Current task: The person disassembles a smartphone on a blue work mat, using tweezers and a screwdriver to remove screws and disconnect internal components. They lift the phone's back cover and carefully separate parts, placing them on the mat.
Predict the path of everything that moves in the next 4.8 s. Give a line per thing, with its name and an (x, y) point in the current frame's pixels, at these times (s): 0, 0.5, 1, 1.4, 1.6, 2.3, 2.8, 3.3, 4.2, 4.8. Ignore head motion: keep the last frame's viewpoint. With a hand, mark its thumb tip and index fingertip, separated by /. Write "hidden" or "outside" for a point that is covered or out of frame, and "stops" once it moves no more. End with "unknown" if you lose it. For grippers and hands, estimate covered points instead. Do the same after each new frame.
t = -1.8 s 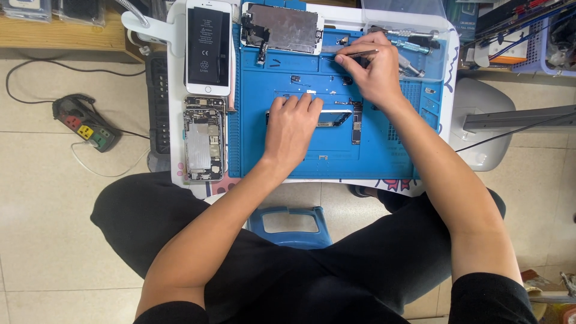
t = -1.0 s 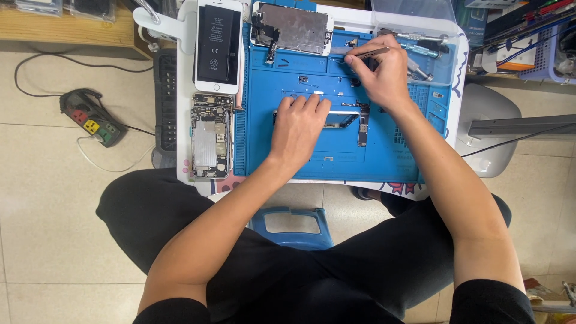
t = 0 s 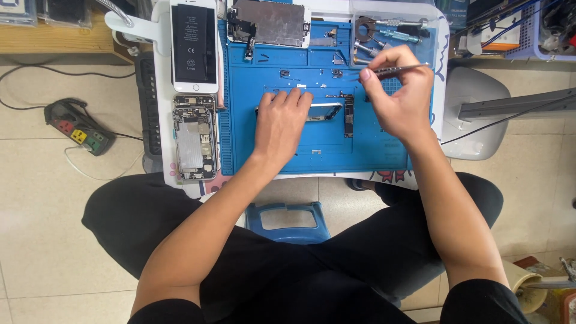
metal tweezers: (392, 71) (342, 122) (331, 123) (328, 123) (327, 123) (328, 124) (327, 124) (328, 129) (327, 128) (381, 72)
left hand: (284, 111)/(302, 105) (299, 108)/(306, 100) (300, 108)/(307, 99) (299, 110)/(307, 100) (299, 110)/(307, 100) (298, 111)/(307, 99) (298, 111)/(307, 99) (298, 110)/(306, 100) (300, 109)/(306, 100) (288, 111)/(302, 107)
right hand: (366, 68)/(371, 69) (330, 120)/(329, 121) (326, 121)/(324, 121) (325, 121)/(323, 121) (325, 121)/(322, 121) (324, 122)/(322, 123) (325, 121)/(322, 122) (324, 128)/(320, 128) (323, 127)/(322, 127) (353, 74)/(354, 75)

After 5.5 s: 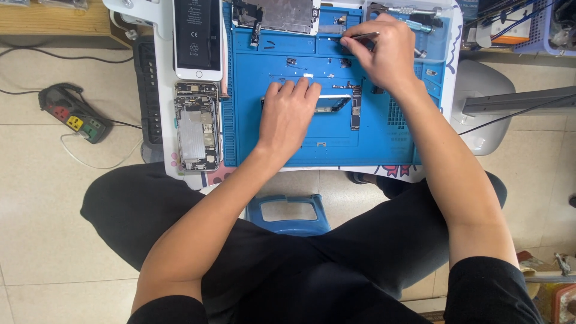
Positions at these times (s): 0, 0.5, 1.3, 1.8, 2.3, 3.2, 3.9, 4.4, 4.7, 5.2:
silver phone back housing: (307, 104) (307, 103) (304, 103) (306, 106) (308, 113) (326, 109) (326, 113) (325, 118) stops
metal tweezers: (359, 36) (411, 44) (433, 90) (423, 95) stops
left hand: (292, 100)/(309, 98) (293, 103)/(309, 97) (302, 104)/(316, 88) (302, 102)/(316, 94) (301, 117)/(319, 94) (299, 130)/(295, 81) (302, 139)/(297, 85) (308, 148)/(295, 92) (300, 147)/(294, 89) (287, 143)/(294, 90)
right hand: (343, 37)/(344, 37) (390, 37)/(386, 37) (423, 87)/(425, 85) (396, 99)/(393, 89) (349, 107)/(347, 107) (374, 94)/(365, 90) (371, 93)/(363, 91) stops

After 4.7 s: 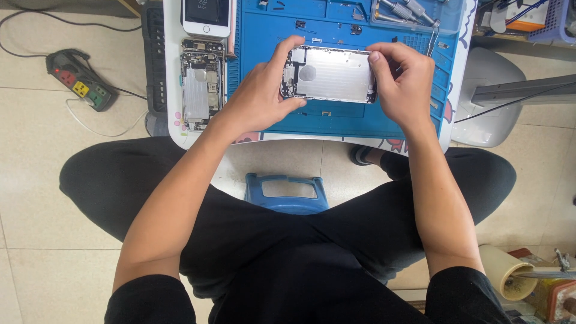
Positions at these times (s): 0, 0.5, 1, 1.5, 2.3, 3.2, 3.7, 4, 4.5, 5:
silver phone back housing: (329, 75) (328, 72) (326, 70) (317, 69) (305, 73) (310, 72) (306, 72) stops
silver precision screwdriver: (418, 9) (418, 9) (418, 9) (418, 9) hidden outside (337, 64) (328, 65) (327, 66) (316, 65)
left hand: (304, 105)/(302, 42) (292, 102)/(302, 42) (292, 96)/(297, 40) (290, 84)/(284, 47) (299, 84)/(295, 60) (302, 75)/(302, 64) (300, 76)/(302, 64) (296, 65)/(301, 65) stops
right hand: (375, 52)/(365, 52) (377, 50)/(369, 51) (374, 50)/(366, 50) (356, 57)/(354, 55) (407, 9)/(406, 10) outside (329, 62)/(335, 66) (319, 62)/(329, 64) (317, 62)/(327, 64) (318, 60)/(319, 60)

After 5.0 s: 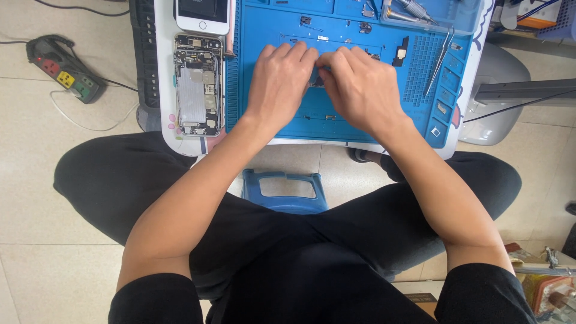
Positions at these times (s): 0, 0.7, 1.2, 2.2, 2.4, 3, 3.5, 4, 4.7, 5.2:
silver precision screwdriver: (323, 71) (321, 70) (320, 71) (320, 71) (320, 72) (322, 73) (326, 74) (442, 2) outside (429, 1)
left hand: (300, 71)/(307, 68) (302, 74)/(307, 59) (303, 75)/(307, 61) (300, 70)/(306, 64) (300, 72)/(307, 64) (298, 67)/(307, 65) (297, 67)/(307, 65) (293, 69)/(306, 67) (291, 64)/(306, 69) (289, 65)/(305, 71)
right hand: (326, 65)/(327, 65) (330, 58)/(322, 56) (332, 62)/(324, 54) (323, 62)/(325, 57) (333, 68)/(325, 59) (329, 63)/(328, 62) (336, 63)/(332, 62) outside/(444, 4) (441, 7)/(446, 3) (459, 17)/(463, 20)

